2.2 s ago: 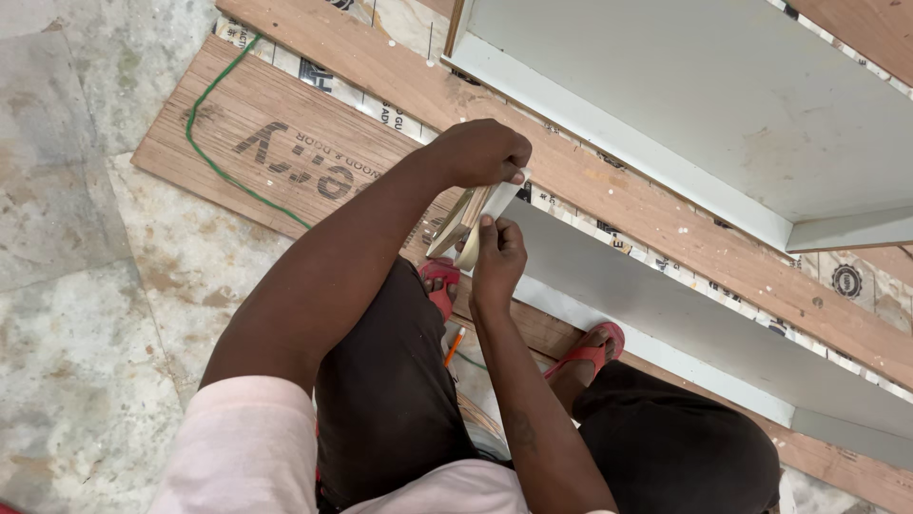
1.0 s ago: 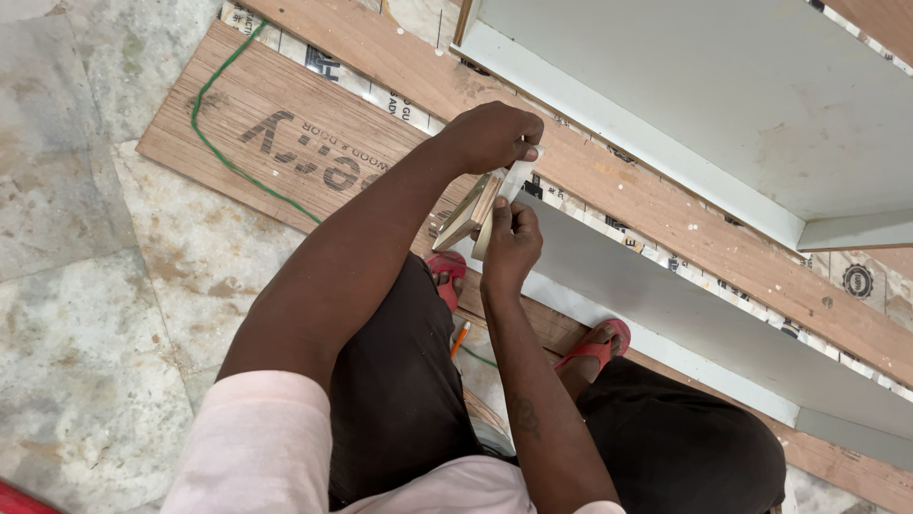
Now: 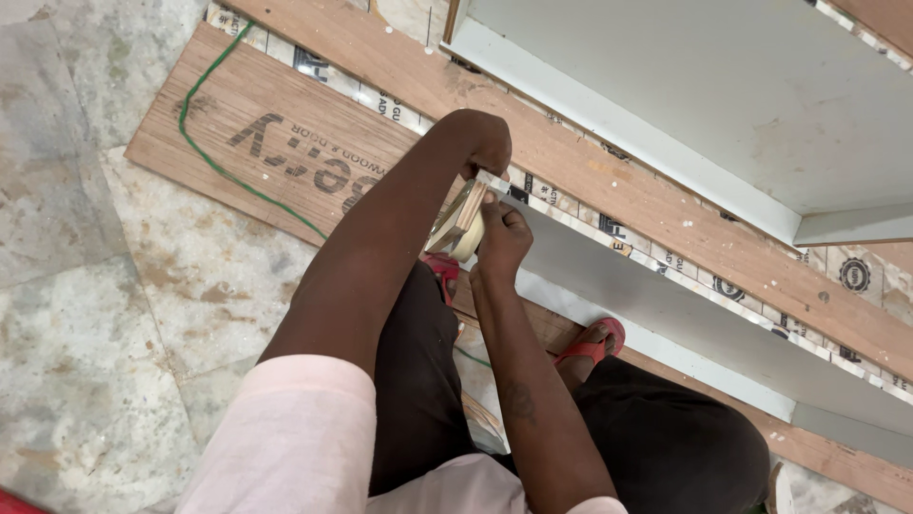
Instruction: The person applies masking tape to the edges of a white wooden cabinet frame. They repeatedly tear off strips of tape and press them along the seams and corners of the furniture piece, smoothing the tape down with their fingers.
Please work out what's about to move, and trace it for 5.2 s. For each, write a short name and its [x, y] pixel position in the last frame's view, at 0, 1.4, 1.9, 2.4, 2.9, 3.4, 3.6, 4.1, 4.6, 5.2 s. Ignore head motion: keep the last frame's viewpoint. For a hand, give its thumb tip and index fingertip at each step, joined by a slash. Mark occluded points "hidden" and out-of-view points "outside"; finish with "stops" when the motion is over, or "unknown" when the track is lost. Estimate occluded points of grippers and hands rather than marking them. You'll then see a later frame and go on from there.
roll of masking tape: [469, 237] [472, 229] [470, 226] [466, 227] [451, 243] [562, 296] [597, 287] [604, 286] [603, 288] [577, 295]
left hand: [504, 181]/[483, 175] [496, 190]/[496, 165] [490, 200]/[496, 170] [486, 198]/[491, 174] [497, 180]/[501, 170] [494, 183]/[478, 172] [493, 185]/[477, 176] [504, 199]/[484, 181] [518, 179]/[489, 176] [461, 177]/[463, 175]
right hand: [490, 196]/[484, 207] [493, 193]/[489, 197] [492, 204]/[486, 193] [491, 202]/[483, 192] [478, 218]/[471, 214] [542, 297]/[559, 282] [576, 287]/[597, 275] [587, 283]/[605, 271] [586, 285]/[603, 275] [564, 291]/[579, 279]

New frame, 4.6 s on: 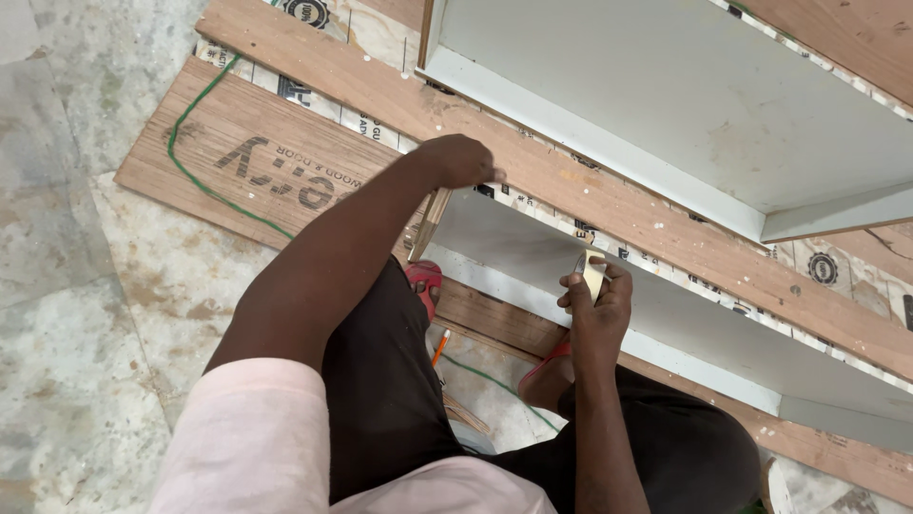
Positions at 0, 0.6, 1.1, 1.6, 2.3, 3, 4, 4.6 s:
roll of masking tape: [591, 276] [568, 284] [552, 287] [555, 285] [560, 287] [570, 289] [713, 332] [727, 264]
left hand: [508, 179]/[481, 179] [455, 179]/[456, 177] [453, 148]/[444, 168] [461, 179]/[445, 174] [475, 192]/[482, 170] [481, 214]/[495, 157] [574, 237]/[599, 207] [704, 265]/[684, 251]
right hand: [574, 272]/[591, 263] [554, 280]/[568, 271] [540, 283]/[552, 271] [543, 284]/[556, 273] [545, 284]/[556, 272] [556, 284]/[568, 270] [706, 314]/[737, 318] [698, 274]/[761, 260]

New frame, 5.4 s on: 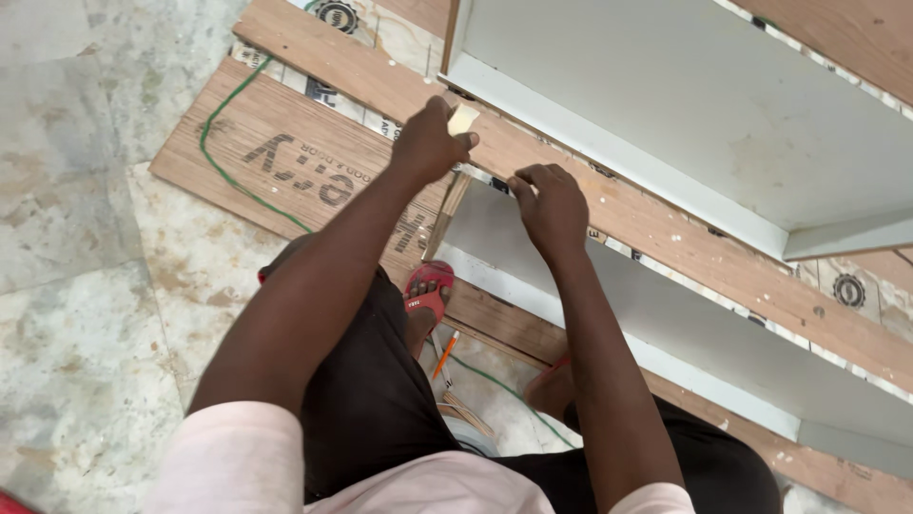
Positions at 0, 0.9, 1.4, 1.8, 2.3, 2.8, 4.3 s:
roll of masking tape: [461, 119] [463, 140] [461, 143] [433, 101] [412, 101] hidden [503, 114]
left hand: [477, 138]/[448, 113] [477, 171]/[448, 141] [468, 168]/[448, 136] [465, 118]/[421, 110] [480, 125]/[435, 88] [481, 144]/[450, 156] [543, 164]/[520, 166]
right hand: [512, 183]/[520, 183] [479, 167]/[496, 183] [507, 185]/[523, 193] [625, 230]/[636, 227] [628, 251]/[640, 247] [551, 221]/[560, 221] [641, 244]/[644, 239]

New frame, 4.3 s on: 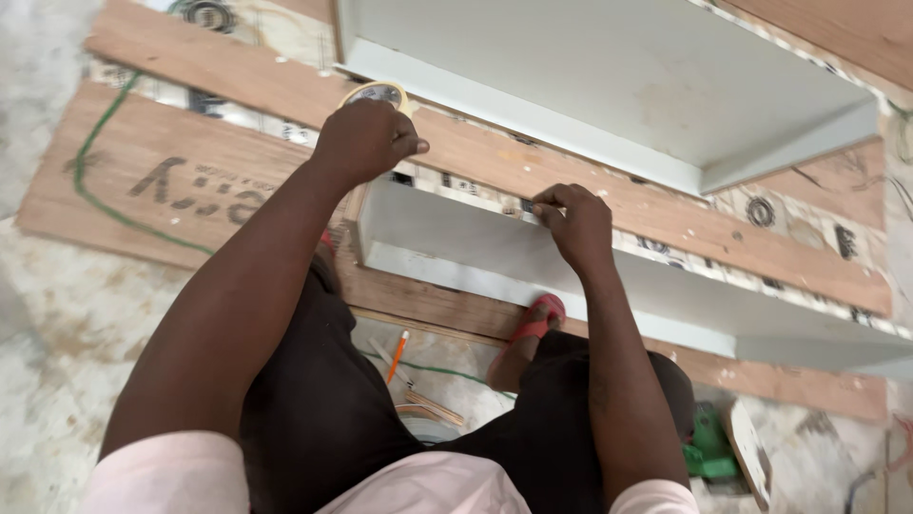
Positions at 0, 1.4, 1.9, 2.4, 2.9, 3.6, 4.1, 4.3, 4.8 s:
roll of masking tape: [374, 101] hidden [532, 186] [515, 178] [498, 169] [453, 165] [425, 154] [414, 150] [389, 141]
left hand: [427, 146]/[406, 152] [541, 214]/[492, 225] [548, 195]/[513, 216] [524, 207]/[481, 216] [530, 209]/[485, 208] [464, 193]/[427, 195] [437, 221]/[425, 211] [449, 218]/[424, 211] [412, 167]/[379, 174]
right hand: [538, 208]/[540, 203] [644, 245]/[650, 240] [618, 241]/[639, 231] [611, 228]/[618, 230] [589, 224]/[599, 227] [533, 224]/[540, 224] [480, 219]/[480, 208] [460, 235]/[467, 211] [406, 194]/[416, 179]

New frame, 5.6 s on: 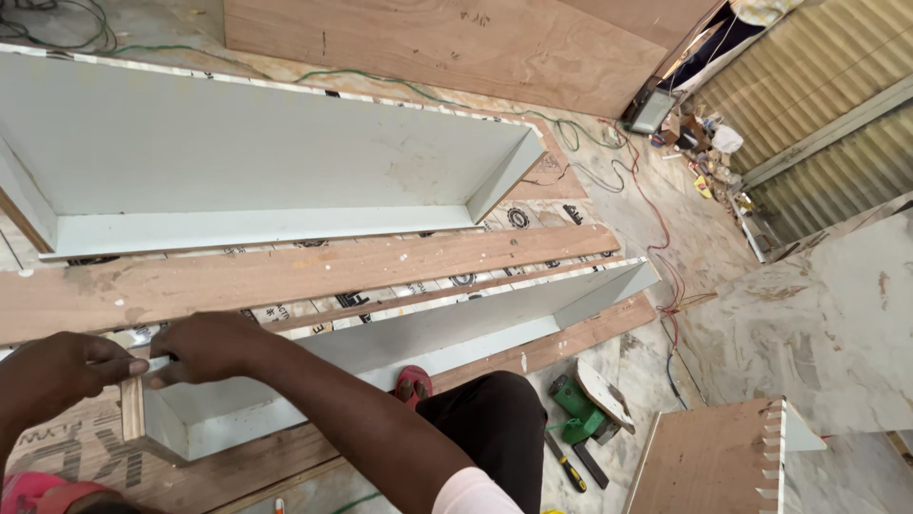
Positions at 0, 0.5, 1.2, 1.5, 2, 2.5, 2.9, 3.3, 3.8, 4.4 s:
roll of masking tape: [126, 343] [109, 354] [79, 366] [76, 362] [70, 355] [63, 346] [83, 352] [39, 358] [23, 356] [74, 354]
left hand: [146, 368]/[119, 380] [102, 372]/[86, 392] [109, 372]/[109, 388] [124, 382]/[108, 393] [113, 369]/[127, 344] [99, 382]/[50, 288] [105, 373]/[77, 296] [90, 363]/[70, 305] [77, 356]/[71, 301] [44, 339]/[51, 296]
right hand: [154, 394]/[166, 368] [151, 375]/[163, 365] [127, 397]/[155, 383] [126, 394]/[171, 382] [135, 382]/[173, 373] [117, 331]/[116, 305] [101, 333]/[121, 324] [104, 337]/[116, 333] [82, 354]/[98, 348] [70, 346]/[92, 350]

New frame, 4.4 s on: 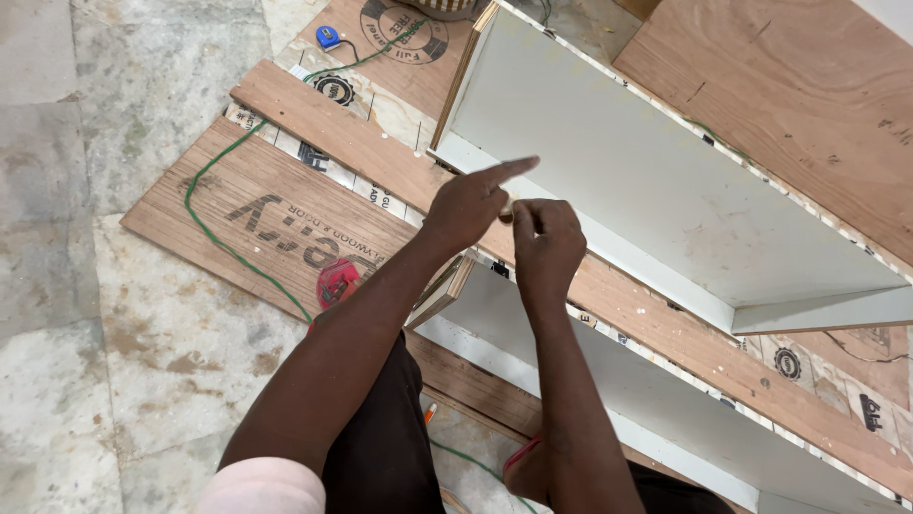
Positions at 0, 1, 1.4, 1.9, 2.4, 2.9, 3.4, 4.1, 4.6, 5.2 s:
roll of masking tape: [502, 208] [420, 243] [416, 249] [431, 236] [446, 223] [449, 226] [450, 226] [452, 226] [451, 226] hidden
left hand: [499, 189]/[521, 167] [462, 239]/[437, 237] [459, 250]/[434, 247] [460, 259]/[435, 249] [455, 256]/[431, 246] [460, 267]/[431, 252] [462, 268]/[437, 253] [460, 271]/[439, 254] [458, 274]/[430, 260] [447, 273]/[441, 258]
right hand: [525, 203]/[530, 214] [478, 233]/[485, 217] [476, 236]/[482, 227] [473, 239]/[477, 235] [478, 228]/[478, 223] [472, 241]/[467, 233] stops

